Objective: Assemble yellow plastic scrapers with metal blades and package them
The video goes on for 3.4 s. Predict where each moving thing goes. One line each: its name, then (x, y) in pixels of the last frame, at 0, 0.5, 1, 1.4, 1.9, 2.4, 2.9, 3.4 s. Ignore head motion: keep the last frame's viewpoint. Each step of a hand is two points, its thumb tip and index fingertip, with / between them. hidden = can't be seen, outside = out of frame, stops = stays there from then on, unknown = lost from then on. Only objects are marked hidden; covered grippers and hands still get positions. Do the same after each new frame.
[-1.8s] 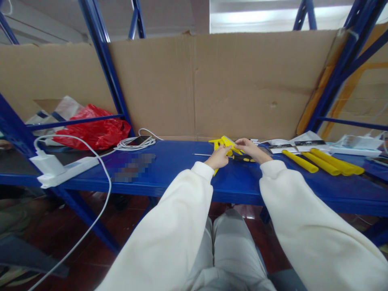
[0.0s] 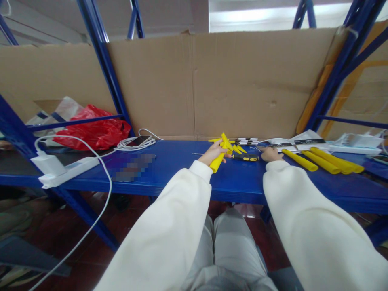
small metal screw: hidden hidden hidden hidden hidden (257, 145) (236, 140) (234, 142)
right hand: (262, 154)/(257, 149) (262, 152)/(258, 153) (258, 153)/(256, 154) (259, 154)/(254, 153) (258, 154)/(255, 155) (256, 150)/(253, 148) (232, 143)/(238, 138) (229, 143)/(236, 140)

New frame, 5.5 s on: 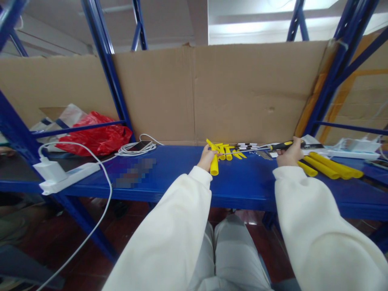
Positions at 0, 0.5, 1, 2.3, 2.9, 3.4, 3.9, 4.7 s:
left hand: (218, 151)/(212, 142) (224, 154)/(221, 144) (225, 156)/(223, 145) (223, 154)/(221, 145) (222, 154)/(221, 145) (222, 156)/(218, 144) stops
right hand: (291, 139)/(294, 142) (292, 139)/(295, 142) (292, 140)/(294, 143) (292, 138)/(295, 141) (292, 137)/(296, 140) (297, 133)/(292, 138) stops

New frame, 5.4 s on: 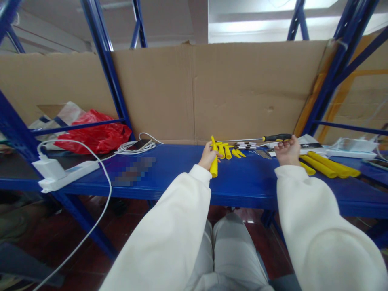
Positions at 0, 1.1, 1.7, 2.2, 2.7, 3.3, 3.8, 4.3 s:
black and yellow screwdriver: (259, 139) (254, 142) (251, 140) stops
left hand: (220, 153)/(215, 141) (214, 155)/(210, 141) (211, 154)/(208, 141) stops
right hand: (290, 135)/(291, 142) (281, 129)/(281, 139) (278, 129)/(280, 141) (279, 128)/(280, 140) (277, 133)/(279, 141) (277, 128)/(279, 141) stops

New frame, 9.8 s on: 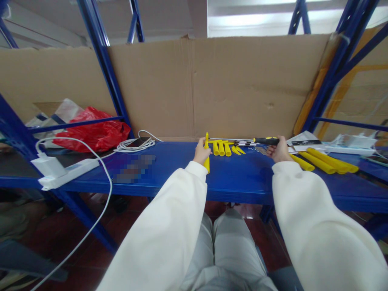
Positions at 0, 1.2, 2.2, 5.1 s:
black and yellow screwdriver: (250, 140) (246, 152) (244, 158) (243, 157)
left hand: (210, 151)/(209, 137) (209, 153)/(208, 141) (207, 157)/(205, 147) (209, 150)/(206, 142)
right hand: (278, 133)/(276, 141) (264, 142)/(269, 145) (264, 151)/(269, 150) (263, 107)/(270, 103)

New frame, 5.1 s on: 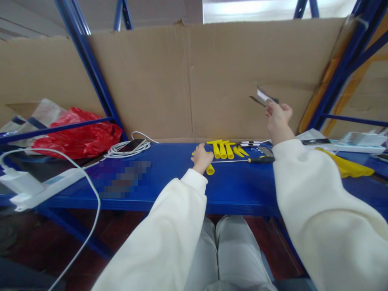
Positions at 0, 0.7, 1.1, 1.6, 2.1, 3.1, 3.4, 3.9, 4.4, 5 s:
yellow plastic scraper: (208, 163) (203, 157) (202, 151) (209, 147) (213, 150) (240, 164) (242, 165) (238, 164) (242, 159) (328, 143)
black and white packaging card: (264, 99) (264, 126) (242, 134) (233, 143) (224, 147) (225, 144) (225, 144) (216, 148) (223, 142) (310, 124)
left hand: (209, 153)/(205, 144) (204, 150)/(205, 145) (195, 143)/(196, 141) (207, 142)/(206, 141) (208, 143)/(208, 139) (214, 143)/(218, 143) (220, 144)/(220, 145) (217, 150)/(214, 144) (210, 147)/(206, 141) (211, 149)/(208, 143)
right hand: (268, 104)/(275, 100) (262, 137)/(266, 135) (243, 139)/(249, 138) (233, 148)/(236, 147) (230, 151)/(232, 150) (231, 145)/(237, 148) (232, 148)/(237, 145) (224, 159)/(226, 148) (231, 154)/(222, 151) (310, 138)/(303, 133)

